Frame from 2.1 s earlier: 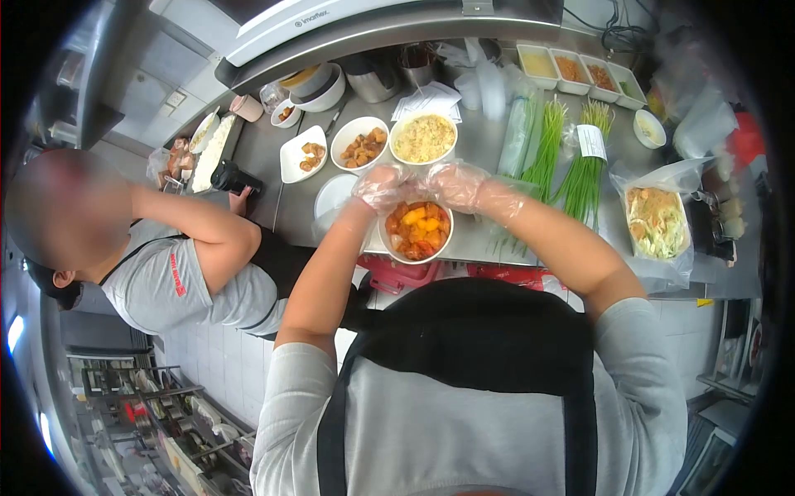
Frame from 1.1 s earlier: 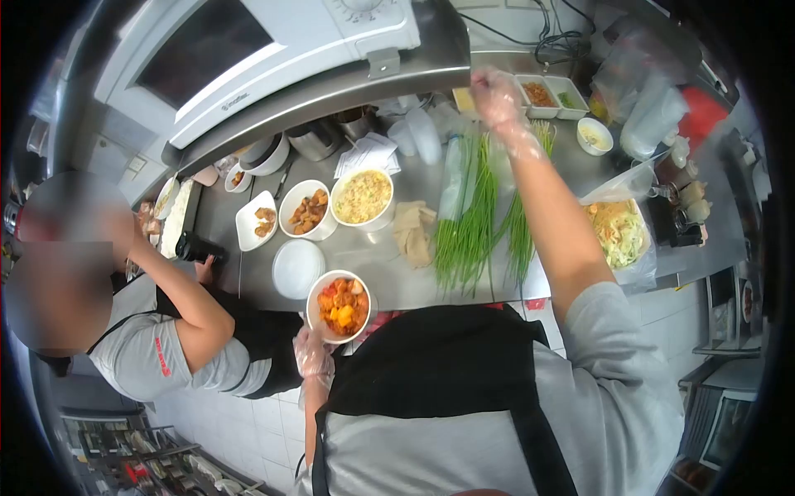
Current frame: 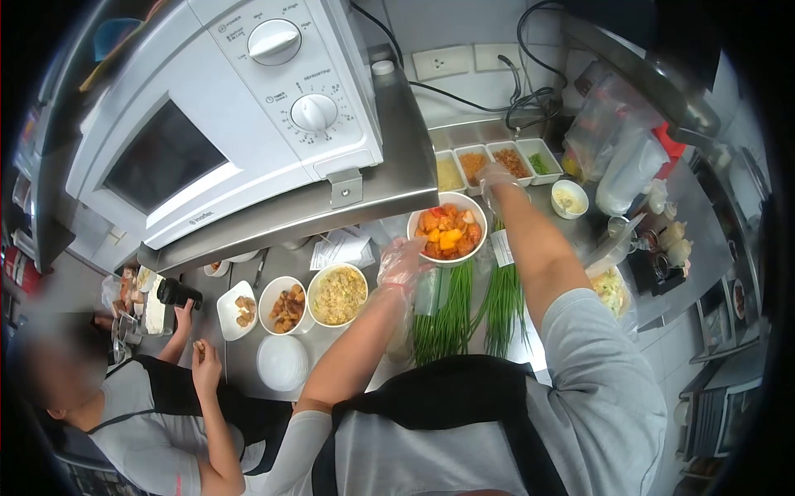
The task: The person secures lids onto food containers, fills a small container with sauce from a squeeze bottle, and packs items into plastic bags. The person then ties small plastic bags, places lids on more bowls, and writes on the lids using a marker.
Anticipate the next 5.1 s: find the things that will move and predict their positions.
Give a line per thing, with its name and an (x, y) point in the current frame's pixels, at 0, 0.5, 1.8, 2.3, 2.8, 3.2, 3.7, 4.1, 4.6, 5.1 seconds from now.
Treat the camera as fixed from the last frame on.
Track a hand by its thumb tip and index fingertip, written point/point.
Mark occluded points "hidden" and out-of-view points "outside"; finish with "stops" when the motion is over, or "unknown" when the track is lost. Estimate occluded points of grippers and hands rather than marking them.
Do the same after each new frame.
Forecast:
paper bowl of orange sweet-and-sour food: (447, 229) (455, 204) (319, 405) (325, 364) stops
left hand: (422, 235)/(421, 239) (433, 207)/(425, 210) (307, 419)/(309, 421) (282, 378)/(288, 378) (267, 316)/(271, 307) (271, 321)/(268, 314) (300, 380)/(299, 367) (290, 382)/(283, 367) (243, 360)/(242, 354) (256, 372)/(252, 363)
right hand: (484, 185)/(484, 183) (494, 170)/(495, 171) (386, 352)/(378, 344) (382, 331)/(381, 322) (354, 302)/(368, 283) (380, 304)/(393, 284) (363, 406)/(354, 394) (357, 418)/(348, 403) unknown

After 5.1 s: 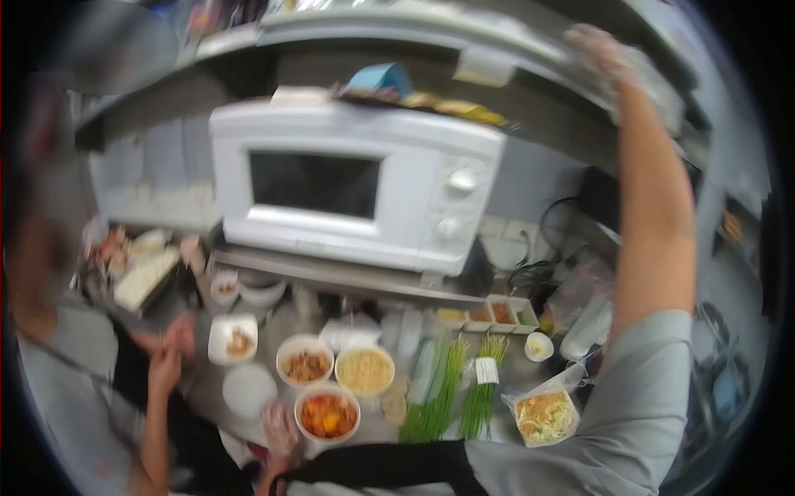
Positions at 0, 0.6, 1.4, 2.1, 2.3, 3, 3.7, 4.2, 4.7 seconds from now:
paper bowl of orange sweet-and-sour food: (328, 414) (328, 414) (328, 414) (328, 414) (328, 414) (328, 414) (327, 413) (352, 429) (350, 427)
stack of translucent plastic lids: (250, 391) (251, 390) (329, 441) (395, 458) (392, 459) (281, 428) (259, 406) stops
clear round plastic lid: hidden hidden hidden hidden hidden (414, 442) (371, 434) (352, 426) (350, 424)
left hand: (244, 396)/(244, 386) (245, 399)/(208, 390) (323, 462)/(309, 431) (390, 445)/(391, 425) (382, 435)/(390, 427) (250, 409)/(247, 405) (309, 409)/(303, 403) (320, 417)/(316, 414) (331, 415)/(333, 401)
right hand: (577, 48)/(571, 27) (447, 375)/(426, 369) (343, 429)/(334, 402) (407, 434)/(401, 424) (404, 428)/(401, 425) (424, 406)/(419, 397) (391, 411)/(391, 401) (371, 406)/(372, 398) (370, 406)/(360, 395)

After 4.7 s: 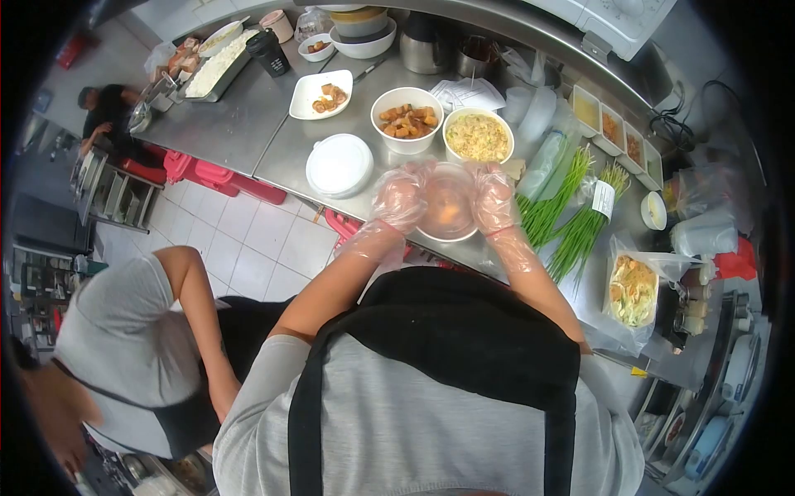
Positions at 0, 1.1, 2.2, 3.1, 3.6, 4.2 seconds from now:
stack of translucent plastic lids: (339, 165) (339, 165) (362, 238) (351, 183) (357, 167) (357, 167)
clear round plastic lid: hidden hidden hidden (365, 240) (611, 340) (654, 349)
clear round plastic lid: hidden hidden hidden (365, 240) (611, 340) (654, 349)
white printed paper slip: (604, 198) (604, 198) (604, 198) (604, 198) (604, 198) (593, 212)
left hand: (426, 183)/(432, 166) (311, 183)/(285, 182) (331, 223)/(345, 188) (330, 173)/(330, 157) (540, 194)/(548, 186) (582, 200)/(582, 198)
right hand: (475, 183)/(466, 166) (415, 207)/(418, 162) (387, 203)/(394, 184) (398, 229)/(401, 198) (644, 337)/(659, 328) (679, 347)/(688, 338)

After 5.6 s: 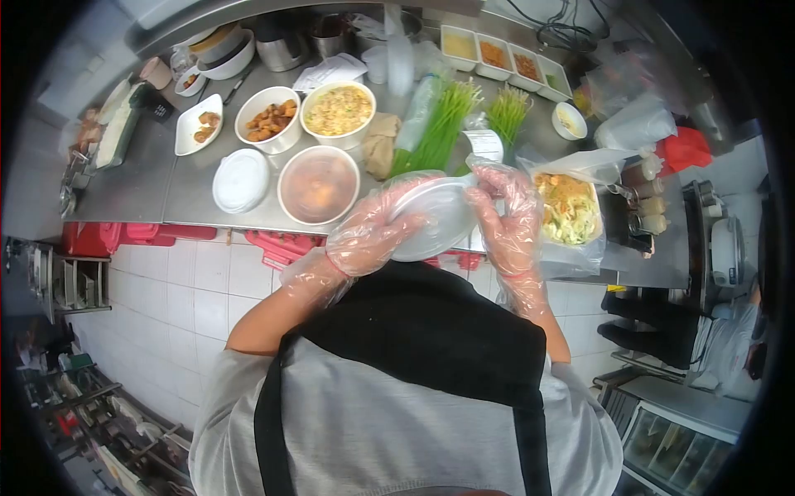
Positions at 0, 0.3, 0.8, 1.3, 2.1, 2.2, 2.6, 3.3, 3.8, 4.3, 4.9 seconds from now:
clear round plastic lid: (431, 218) (351, 227) (311, 240) (295, 256) (309, 259) (307, 258) (276, 245) (196, 177) stops
clear round plastic lid: (431, 218) (334, 230) (287, 246) (261, 271) (284, 270) (284, 268) (246, 259) (177, 251) (227, 250) (233, 245) (238, 250)
left hand: (429, 219)/(436, 183) (322, 234)/(335, 195) (272, 251)/(283, 220) (241, 227)/(246, 213) (274, 251)/(270, 249) (280, 254)/(277, 255) (226, 242)/(230, 245) (156, 257)/(159, 259) (211, 242)/(210, 208) (223, 235)/(230, 190) (226, 241)/(231, 195)
right hand: (470, 193)/(478, 168) (374, 198)/(380, 175) (312, 218)/(319, 200) (260, 233)/(244, 211) (288, 260)/(261, 240) (286, 260)/(261, 245) (264, 271)/(247, 259) (184, 180)/(177, 156) (228, 210)/(218, 192) (238, 194)/(217, 178) (243, 198)/(228, 179)

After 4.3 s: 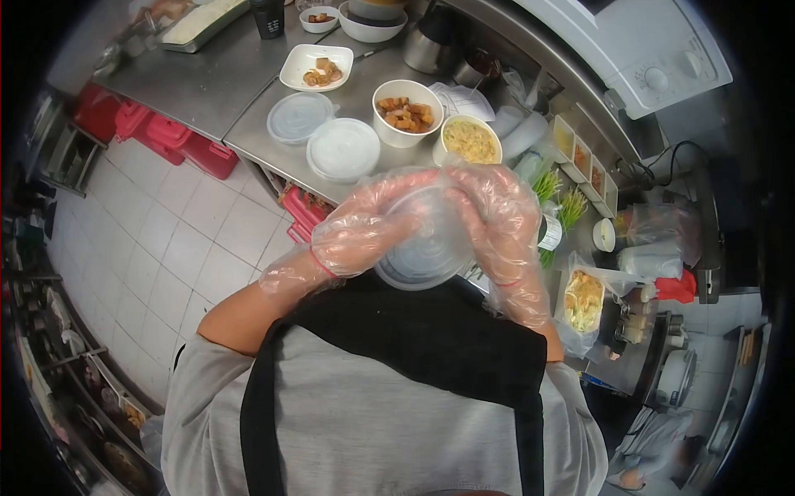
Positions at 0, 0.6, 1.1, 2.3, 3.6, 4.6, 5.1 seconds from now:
clear round plastic lid: (422, 238) (425, 245) (425, 252) (409, 253) (383, 260) (470, 142) (479, 147)
left hand: (419, 223)/(435, 181) (422, 231)/(439, 187) (419, 240)/(426, 197) (407, 235)/(427, 194) (405, 211)/(399, 212) (416, 116)/(409, 74) (481, 175)/(487, 118)
right hand: (459, 195)/(456, 170) (460, 202)/(462, 177) (458, 208)/(459, 188) (447, 207)/(452, 190) (416, 225)/(405, 204) (499, 125)/(498, 124) (499, 131)/(487, 129)

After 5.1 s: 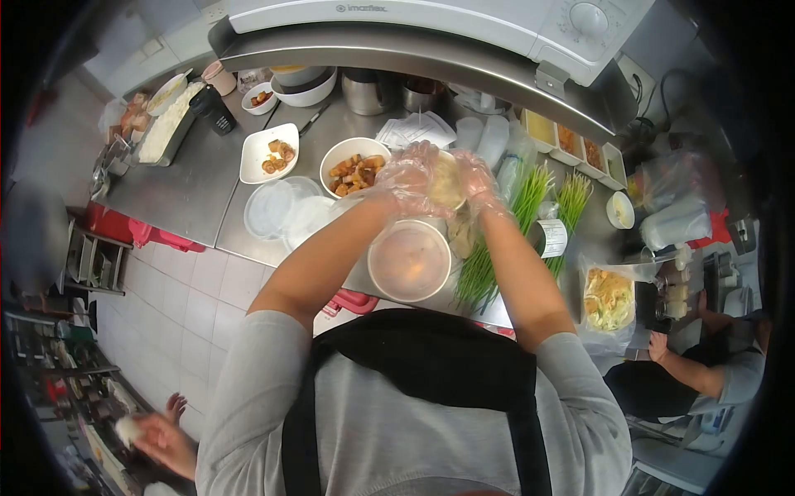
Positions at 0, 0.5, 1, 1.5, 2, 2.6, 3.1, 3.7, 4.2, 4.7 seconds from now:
left hand: (445, 216)/(434, 149) (459, 209)/(452, 154) (451, 220)/(475, 161) (561, 332)/(581, 308) (634, 324)/(628, 330) (698, 358)/(685, 365) (686, 293)/(675, 295) (664, 278)/(659, 278) (726, 334)/(723, 331) (433, 351)/(426, 354)
right hand: (458, 154)/(448, 155) (457, 161)/(464, 150) (591, 300)/(601, 300) (678, 377)/(682, 374) (699, 337)/(695, 335) (683, 275)/(683, 270) (701, 337)/(707, 322) (673, 400)/(670, 398) (682, 366)/(682, 354) (562, 296)/(568, 283)

